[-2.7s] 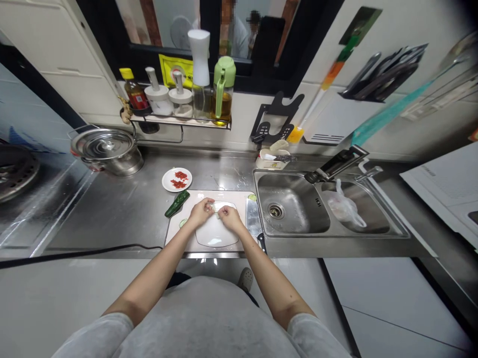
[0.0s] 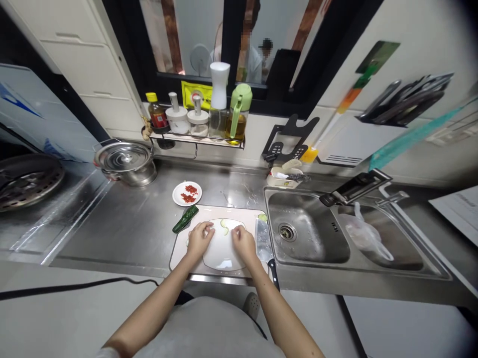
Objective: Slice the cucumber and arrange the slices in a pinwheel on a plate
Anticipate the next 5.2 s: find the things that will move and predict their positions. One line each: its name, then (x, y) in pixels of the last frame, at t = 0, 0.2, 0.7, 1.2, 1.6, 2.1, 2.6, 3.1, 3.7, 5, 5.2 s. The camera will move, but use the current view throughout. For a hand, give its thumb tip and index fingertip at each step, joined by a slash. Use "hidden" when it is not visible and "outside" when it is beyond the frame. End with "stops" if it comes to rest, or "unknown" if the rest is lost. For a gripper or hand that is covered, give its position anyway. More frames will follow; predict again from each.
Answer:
thin cucumber slice: (192, 243) (192, 243) (192, 243) (192, 245) (202, 245) (214, 243) (215, 241) (215, 248) (217, 248) (222, 230) (223, 228)
left hand: (211, 229)/(212, 225) (195, 239)/(195, 234) (190, 242)/(190, 238) (192, 243)/(192, 241) (202, 238)/(198, 237) (210, 234)/(209, 235) (215, 238)/(212, 235) (211, 242)/(212, 240) (210, 243)/(214, 240) (222, 232)/(219, 227) (220, 230)/(220, 225)
right hand: (235, 230)/(234, 232) (242, 240)/(239, 242) (238, 246)/(235, 249) (238, 250)/(235, 253) (228, 244)/(226, 244) (217, 235)/(217, 237) (218, 234)/(217, 236) (216, 236)/(218, 241) (217, 238)/(216, 243) (226, 229)/(227, 228) (227, 225)/(226, 224)

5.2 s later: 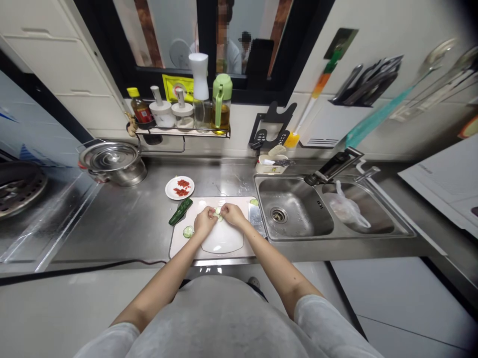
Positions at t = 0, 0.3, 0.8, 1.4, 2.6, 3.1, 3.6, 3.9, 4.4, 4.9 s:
thin cucumber slice: (218, 215) (218, 215) (219, 215) (219, 215) hidden hidden (210, 232) stops
thin cucumber slice: (188, 232) (188, 232) (188, 232) (188, 232) (188, 232) (183, 240) (178, 249) (180, 248) (188, 241) (203, 236)

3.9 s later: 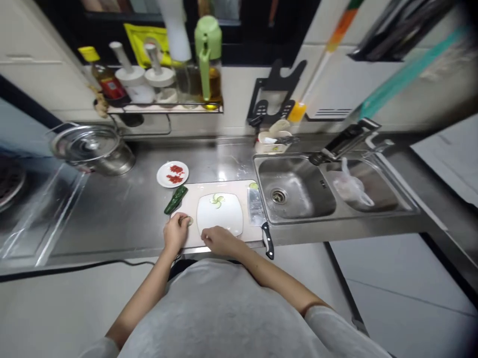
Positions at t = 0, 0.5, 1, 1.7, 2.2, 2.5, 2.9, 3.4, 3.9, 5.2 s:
thin cucumber slice: (189, 221) (198, 219) (214, 217) (219, 223) (227, 224) (232, 217) (234, 211) stops
left hand: (188, 218)/(188, 217) (195, 215)/(196, 214) (217, 219)/(214, 209) (215, 216)/(218, 215) (228, 220)/(224, 209) (231, 214)/(230, 204) (230, 211)/(235, 203) (232, 211)/(232, 210) stops
right hand: (209, 238)/(205, 240) (204, 218)/(203, 217) (217, 215)/(218, 217) (222, 218)/(223, 221) (232, 222)/(231, 226) (235, 217)/(236, 222) (237, 213)/(238, 215) (238, 216)/(235, 214) stops

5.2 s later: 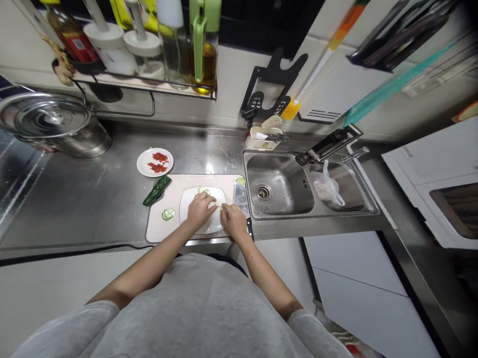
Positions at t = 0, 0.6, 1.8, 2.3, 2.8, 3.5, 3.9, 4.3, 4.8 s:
thin cucumber slice: (168, 214) (168, 214) (169, 213) (188, 221) (190, 218) (189, 216) (189, 216) (189, 217) (191, 222)
left hand: (217, 205)/(216, 201) (161, 214)/(162, 213) (167, 213)/(168, 212) (186, 220)/(185, 211) (185, 213)/(190, 212) (188, 215)/(188, 205) stops
right hand: (223, 210)/(222, 205) (232, 209)/(229, 205) (229, 216)/(225, 213) (195, 217)/(194, 213) (195, 215)/(193, 215) (194, 217)/(193, 218) stops

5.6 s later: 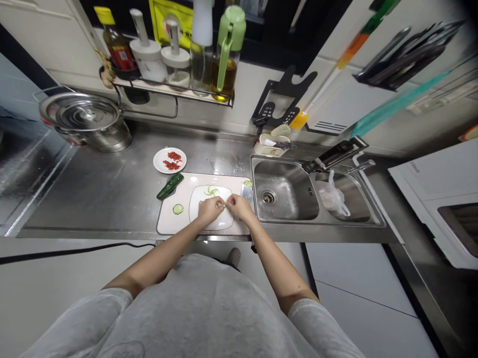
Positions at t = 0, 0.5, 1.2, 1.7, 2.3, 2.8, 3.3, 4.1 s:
thin cucumber slice: (178, 209) (178, 209) (178, 209) (178, 209) (178, 209) (178, 209) (177, 210) (190, 212)
left hand: (223, 205)/(224, 204) (223, 204)/(224, 204) (225, 202)/(226, 204) (225, 203)/(225, 205) (194, 204)/(194, 201) (172, 209)/(170, 204) (176, 209)/(176, 206) (191, 209)/(189, 206)
right hand: (228, 203)/(228, 203) (228, 203)/(228, 202) (234, 203)/(235, 204) (234, 204)/(235, 206) (245, 207)/(243, 210) (237, 210)/(235, 213) (241, 218)/(239, 220) (211, 212)/(210, 209)

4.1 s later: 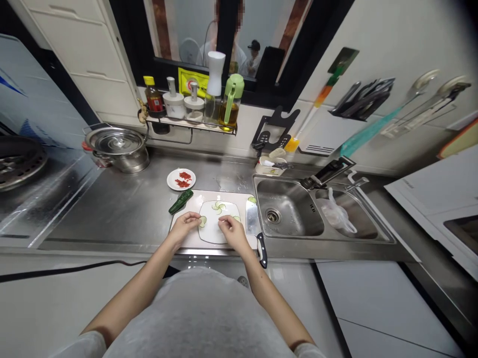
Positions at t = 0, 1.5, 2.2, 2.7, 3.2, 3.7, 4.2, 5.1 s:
thin cucumber slice: (202, 221) (217, 220) (217, 231) stops
left hand: (203, 219)/(199, 218) (218, 222)/(215, 214) (214, 231)/(218, 226) stops
right hand: (220, 222)/(218, 221) (220, 225)/(219, 227) (220, 234)/(219, 237) (219, 235)/(219, 234) stops

